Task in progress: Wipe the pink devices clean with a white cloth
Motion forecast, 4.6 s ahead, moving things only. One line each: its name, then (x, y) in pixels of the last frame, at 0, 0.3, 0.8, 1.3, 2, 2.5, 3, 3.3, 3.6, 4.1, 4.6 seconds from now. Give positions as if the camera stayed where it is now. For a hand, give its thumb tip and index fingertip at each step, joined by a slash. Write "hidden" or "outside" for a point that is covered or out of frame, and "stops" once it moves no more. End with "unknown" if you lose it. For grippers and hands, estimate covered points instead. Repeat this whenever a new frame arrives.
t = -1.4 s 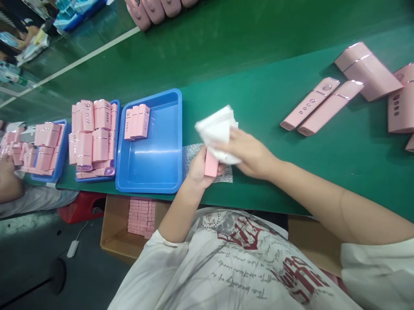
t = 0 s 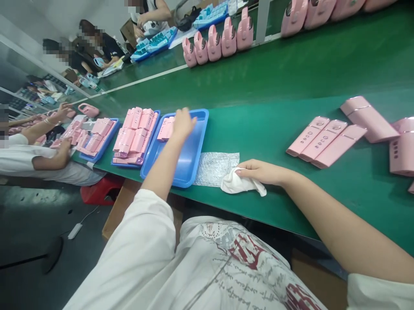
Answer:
white cloth: (239, 182) (239, 181) (264, 139) (274, 131) (270, 133) (265, 132) (261, 138) (261, 142) (265, 138) (236, 151) (256, 131)
pink rectangular device: (166, 128) (170, 126) (227, 130) (238, 148) (227, 136) (218, 135) (209, 134) (211, 146) (225, 161) stops
left hand: (198, 120)/(195, 115) (182, 135)/(175, 132) (228, 137)/(229, 134) (240, 155)/(240, 149) (226, 141)/(226, 131) (235, 136)/(224, 143) (218, 136)/(205, 135) (215, 147)/(214, 147) (226, 164)/(228, 162) (206, 142)/(234, 153) (209, 146)/(237, 160)
right hand: (233, 176)/(239, 181) (233, 176)/(237, 180) (279, 123)/(266, 124) (289, 124)/(283, 121) (287, 126)/(278, 126) (274, 129)/(263, 127) (271, 128)/(262, 129) (277, 124)/(270, 125) (273, 126)/(269, 125) (236, 169)/(221, 165) (244, 156)/(233, 145)

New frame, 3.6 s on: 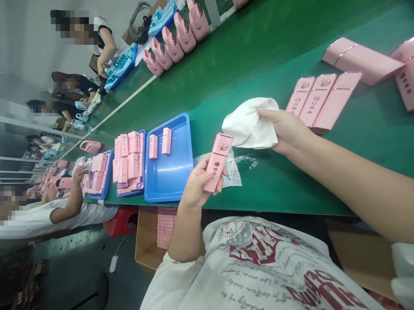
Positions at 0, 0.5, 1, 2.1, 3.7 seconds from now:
white cloth: (251, 124) (223, 150) (234, 123) (249, 132) (247, 140)
pink rectangular device: (218, 162) (220, 161) (222, 160) (201, 190) (182, 200)
left hand: (214, 170)/(218, 164) (191, 150)/(224, 151) (195, 153)/(227, 158) (208, 168)/(228, 169) (207, 180)/(219, 177)
right hand: (254, 109)/(251, 108) (229, 169)/(213, 170) (231, 154)/(216, 146) (259, 112)/(252, 114) (251, 125)/(244, 127)

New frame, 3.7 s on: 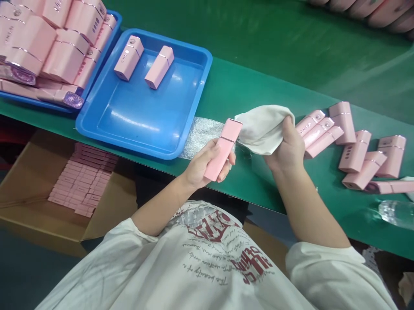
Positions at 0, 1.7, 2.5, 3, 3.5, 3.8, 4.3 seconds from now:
white cloth: (264, 128) (305, 122) (286, 116) (249, 129) (268, 130) (276, 127) (230, 142)
pink rectangular device: (223, 150) (347, 104) stops
pink rectangular device: (159, 66) (159, 66) (238, 145) (225, 160) (239, 140) (244, 141) (285, 132)
left hand: (222, 144)/(228, 149) (209, 73)/(211, 55) (235, 123)/(243, 152) (220, 121)/(244, 143) (250, 142)/(245, 147) (247, 131)/(244, 151) (213, 111)/(242, 139)
right hand: (284, 116)/(272, 114) (333, 111)/(340, 107) (296, 118)/(280, 108) (241, 154)/(233, 146) (295, 113)/(271, 109) (308, 114)/(281, 107) (236, 173)/(222, 172)

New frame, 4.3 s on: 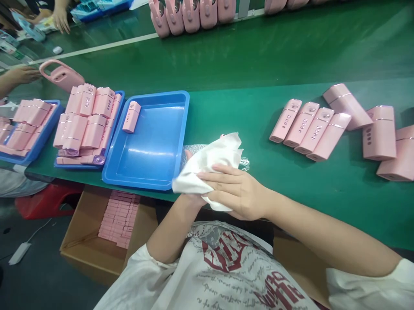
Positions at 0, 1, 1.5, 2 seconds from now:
white cloth: (208, 168) (321, 113) (266, 115) (180, 117)
pink rectangular device: (255, 148) (351, 102) (323, 137) (323, 137)
pink rectangular device: (131, 116) (131, 113) (144, 113) (193, 140)
left hand: (189, 145)/(223, 161) (148, 128)/(142, 121) (142, 124)/(135, 122) (182, 164)/(174, 126)
right hand: (218, 196)/(207, 197) (332, 102)/(343, 110) unknown

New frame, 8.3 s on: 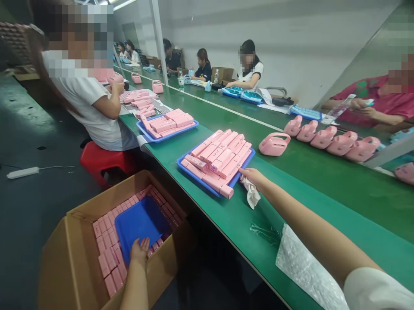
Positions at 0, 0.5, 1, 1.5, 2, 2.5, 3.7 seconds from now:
white cloth: (251, 191) (257, 203) (277, 226) (316, 261) (363, 300) outside outside
blue tray of pink devices: (217, 161) (222, 166) (232, 178) (251, 193) (271, 210) (280, 216) (287, 232)
pink speaker with handle: (274, 145) (274, 145) (274, 145) (274, 145) (274, 145) (274, 145) (371, 233)
right hand: (237, 168)/(241, 176) (242, 177)/(247, 184) (257, 191)/(264, 200) (286, 213)/(299, 228) (317, 235)/(336, 255) (340, 240)/(353, 260) (411, 230)/outside

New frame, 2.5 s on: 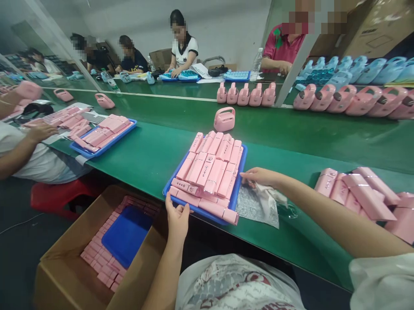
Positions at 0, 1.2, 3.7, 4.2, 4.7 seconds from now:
white cloth: (267, 196) (298, 160) hidden hidden hidden
blue tray of pink devices: (207, 175) (209, 184) (241, 167) stops
pink speaker with handle: (224, 120) (293, 157) (245, 207) (240, 202) (241, 202)
left hand: (188, 203)/(168, 192) (185, 213)/(171, 203) (290, 214)/(278, 194) (289, 213)/(275, 193) (300, 223)/(272, 189)
right hand: (238, 173)/(245, 181) (280, 147)/(284, 144) unknown

